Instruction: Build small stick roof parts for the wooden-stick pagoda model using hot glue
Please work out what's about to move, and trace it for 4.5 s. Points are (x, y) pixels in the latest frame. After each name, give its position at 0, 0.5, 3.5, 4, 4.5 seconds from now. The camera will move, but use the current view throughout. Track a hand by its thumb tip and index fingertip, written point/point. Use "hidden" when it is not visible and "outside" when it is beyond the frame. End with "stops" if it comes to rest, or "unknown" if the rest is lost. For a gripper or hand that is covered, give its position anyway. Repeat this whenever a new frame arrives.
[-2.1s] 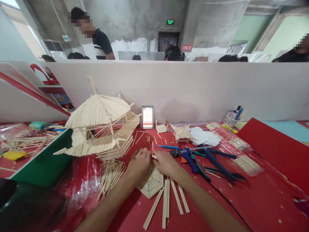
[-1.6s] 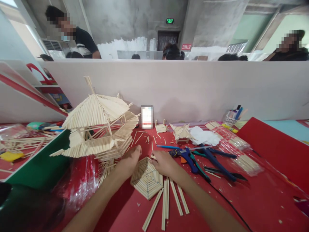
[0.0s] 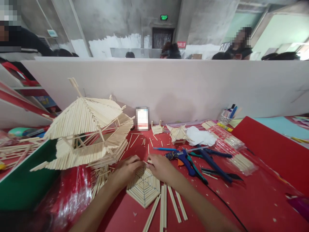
short thin wooden stick: (146, 162) (146, 163) (150, 175) (141, 165) (139, 165)
left hand: (138, 167)/(144, 166) (140, 165)/(143, 167) (135, 168)/(138, 169) (139, 169)/(136, 170) (139, 169)/(135, 170)
right hand: (148, 165)/(148, 163) (148, 165)/(148, 164) (148, 184)/(145, 180) (147, 171)/(144, 169) (144, 166)/(145, 169)

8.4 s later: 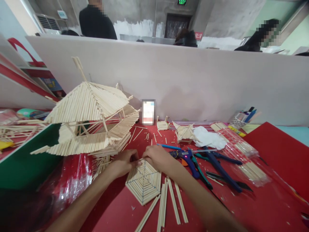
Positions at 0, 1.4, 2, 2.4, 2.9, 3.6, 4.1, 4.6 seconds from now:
left hand: (142, 162)/(136, 163) (139, 163)/(136, 163) (139, 164)/(135, 163) (137, 164)/(136, 163) (139, 164)/(137, 164) (144, 158)/(143, 160) (141, 162)/(144, 163) unknown
right hand: (146, 158)/(145, 161) (146, 158)/(146, 160) (147, 161)/(145, 162) (146, 163)/(146, 165) (150, 151)/(149, 152) (151, 159)/(149, 160) stops

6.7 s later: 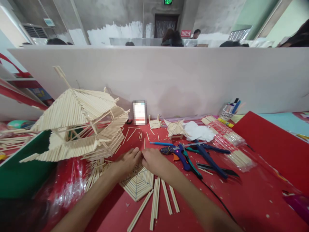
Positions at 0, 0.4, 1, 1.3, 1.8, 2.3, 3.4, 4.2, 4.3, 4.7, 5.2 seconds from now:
left hand: (133, 160)/(140, 160) (128, 152)/(129, 154) (135, 159)/(137, 159) (137, 158)/(137, 159) (134, 157)/(134, 159) (134, 159)/(136, 159) (134, 157)/(135, 160) (130, 165)/(138, 161) (130, 165)/(139, 160) (132, 160)/(136, 165) (132, 159)/(135, 159)

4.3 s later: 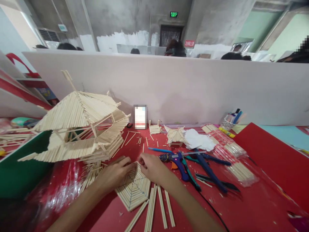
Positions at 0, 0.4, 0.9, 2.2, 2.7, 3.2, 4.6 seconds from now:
left hand: (127, 171)/(137, 165) (130, 165)/(133, 171) (130, 164)/(133, 164) unknown
right hand: (142, 165)/(139, 164) (142, 167)/(140, 165) (143, 168)/(140, 166) (144, 168)/(141, 166) (143, 164)/(141, 163) (168, 196)/(170, 195) (134, 162)/(134, 163)

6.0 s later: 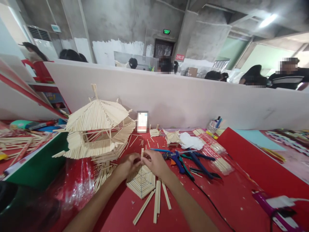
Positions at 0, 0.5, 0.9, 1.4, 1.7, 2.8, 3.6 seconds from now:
blue hot glue gun: (175, 158) (175, 157) (172, 154) (166, 159) (162, 164) (160, 167) (160, 167)
short flat wooden stick piece: (142, 155) (136, 149) (134, 148) (135, 150) stops
left hand: (144, 161)/(143, 162) (140, 157)/(139, 158) (136, 157)/(134, 158) (138, 160)/(135, 161) (137, 158)/(135, 161) (139, 163)/(135, 161) (139, 165)/(136, 161)
right hand: (142, 159)/(141, 158) (176, 161)/(178, 159) (176, 158)/(177, 161) (161, 160)/(160, 163) (156, 164)/(157, 168) (156, 167)/(157, 171) (154, 168)/(158, 171)

